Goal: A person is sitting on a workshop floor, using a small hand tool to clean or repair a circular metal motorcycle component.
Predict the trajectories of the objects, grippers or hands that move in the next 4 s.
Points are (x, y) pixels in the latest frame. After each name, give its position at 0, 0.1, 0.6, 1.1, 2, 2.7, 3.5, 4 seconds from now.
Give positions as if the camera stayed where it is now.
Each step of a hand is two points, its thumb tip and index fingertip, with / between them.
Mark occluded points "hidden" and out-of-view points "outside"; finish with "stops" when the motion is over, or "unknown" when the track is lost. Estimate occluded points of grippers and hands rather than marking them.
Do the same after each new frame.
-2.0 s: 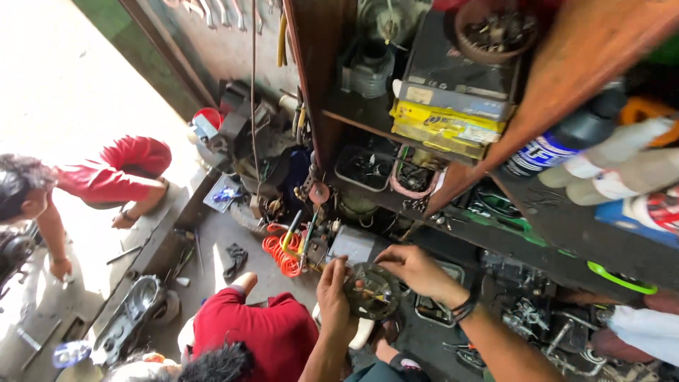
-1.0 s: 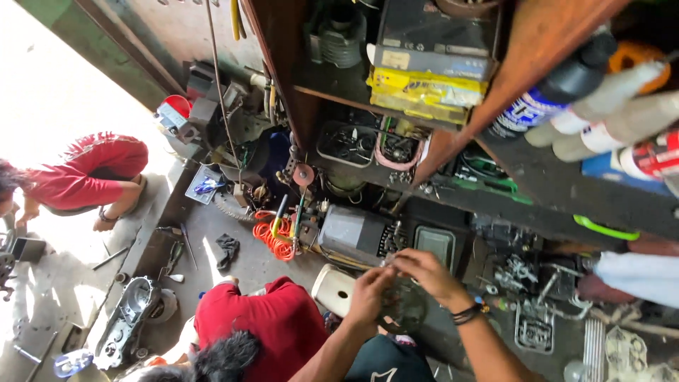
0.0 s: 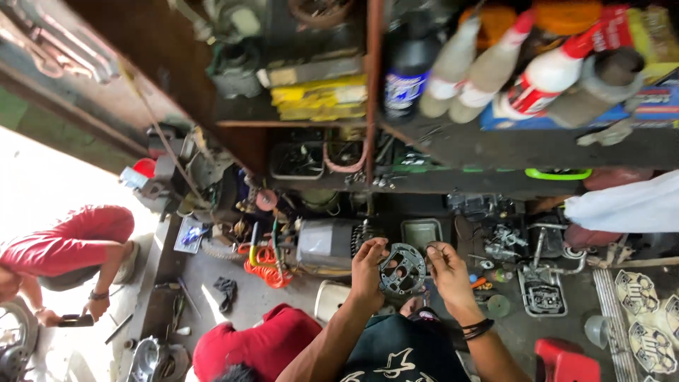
round gray metal plate with cutouts: (402, 270) (420, 263) (515, 241) (603, 239) outside (670, 305) outside outside
small thin metal scraper tool: (436, 245) (452, 240) (551, 238) (640, 244) outside outside outside outside
left hand: (380, 241)/(383, 242) (398, 235)/(401, 235) (487, 208)/(494, 203) (612, 232)/(601, 200) outside (673, 294)/(677, 276) outside outside
right hand: (433, 248)/(424, 252) (452, 244)/(442, 241) (546, 237)/(542, 249) (630, 242)/(626, 249) outside outside outside outside

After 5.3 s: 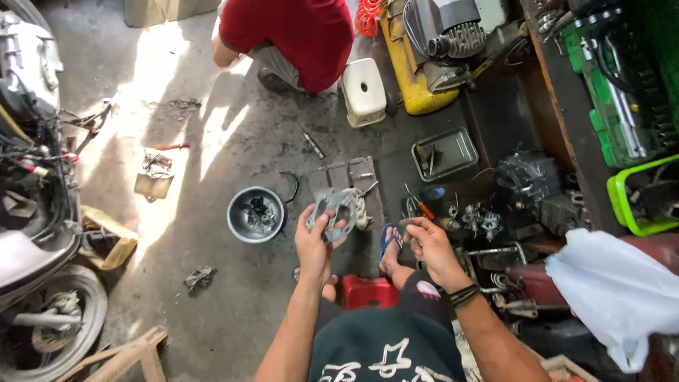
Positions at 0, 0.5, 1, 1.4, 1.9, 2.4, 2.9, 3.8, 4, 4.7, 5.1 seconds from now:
round gray metal plate with cutouts: (333, 214) (342, 212) (363, 228) (362, 235) (369, 233) stops
small thin metal scraper tool: (408, 224) (379, 208) (382, 226) (380, 232) (393, 231) (388, 235) (381, 242) stops
left hand: (324, 217)/(314, 207) (339, 210)/(334, 204) (359, 226)/(353, 213) (359, 231)/(354, 225) (373, 247)/(367, 223) stops
right hand: (412, 227)/(404, 222) (376, 210)/(376, 212) (389, 228)/(380, 227) (380, 237)/(377, 231) (385, 233)/(382, 232) (388, 236)/(388, 234) (385, 245)/(384, 242) stops

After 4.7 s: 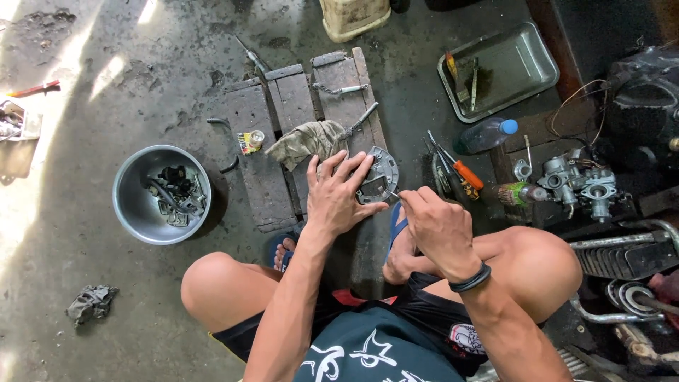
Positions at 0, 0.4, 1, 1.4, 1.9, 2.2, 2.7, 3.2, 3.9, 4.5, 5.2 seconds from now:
right hand: (403, 202)/(403, 199) (404, 202)/(404, 198) (403, 200)/(403, 192) (403, 199)/(402, 193) (406, 195)/(406, 196) (408, 187)/(408, 188) (411, 188)/(407, 187) (410, 188)/(407, 187) (407, 187)/(406, 184) (398, 203)/(400, 199) (408, 202)/(409, 195)

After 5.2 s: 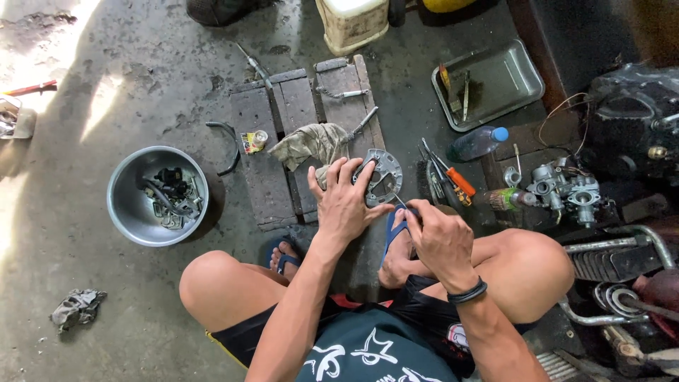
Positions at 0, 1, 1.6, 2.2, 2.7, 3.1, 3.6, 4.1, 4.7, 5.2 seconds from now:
right hand: (410, 214)/(412, 207) (409, 208)/(410, 207) (410, 206)/(411, 206) (408, 208)/(409, 204) (409, 207)/(408, 204) (408, 208)/(409, 205) (408, 206)/(409, 203) (405, 209)/(406, 205) (408, 205)/(407, 204) (418, 187)/(413, 186)

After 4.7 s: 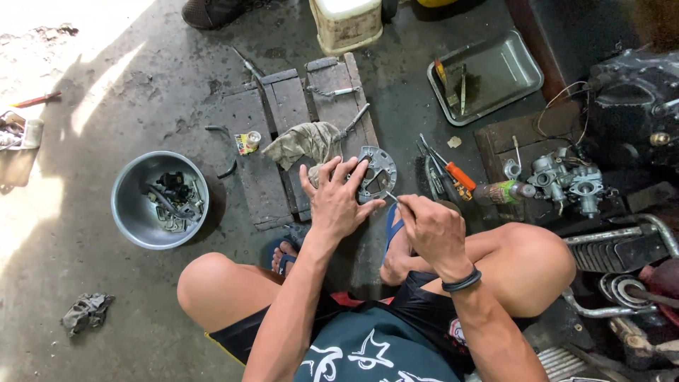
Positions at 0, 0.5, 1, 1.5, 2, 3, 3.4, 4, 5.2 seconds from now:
small thin metal scraper tool: (394, 197) (398, 188) (394, 188) (395, 184) (392, 186) (392, 185) (391, 183) (394, 186) (408, 168)
right hand: (402, 204)/(401, 202) (412, 185)/(407, 185) (405, 187)/(403, 188) (404, 179)/(404, 177) (402, 182)/(401, 181) (403, 180)/(402, 179) (402, 175)/(403, 177) (404, 180)/(406, 180) (418, 168)/(416, 162)

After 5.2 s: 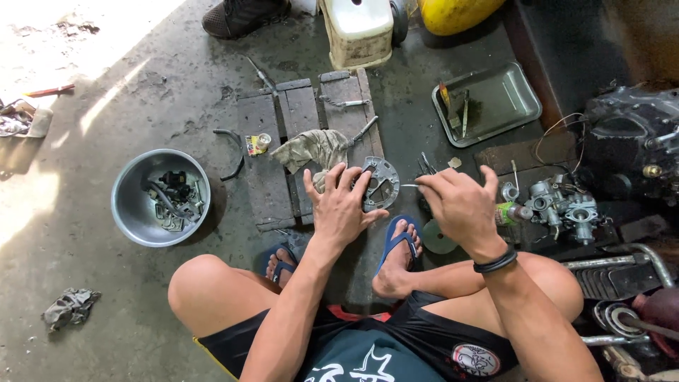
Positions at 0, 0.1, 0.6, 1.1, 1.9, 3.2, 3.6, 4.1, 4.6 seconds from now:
small thin metal scraper tool: (412, 186) (414, 184) (402, 199) (396, 196) (395, 196) (391, 197) (391, 196) stops
right hand: (422, 186)/(420, 181) (424, 182)/(422, 178) (408, 206)/(404, 199) (403, 201)/(400, 198) (404, 205)/(400, 200) (400, 205)/(395, 202) (400, 204)/(396, 201) (403, 199)/(400, 195) (402, 199)/(398, 194)

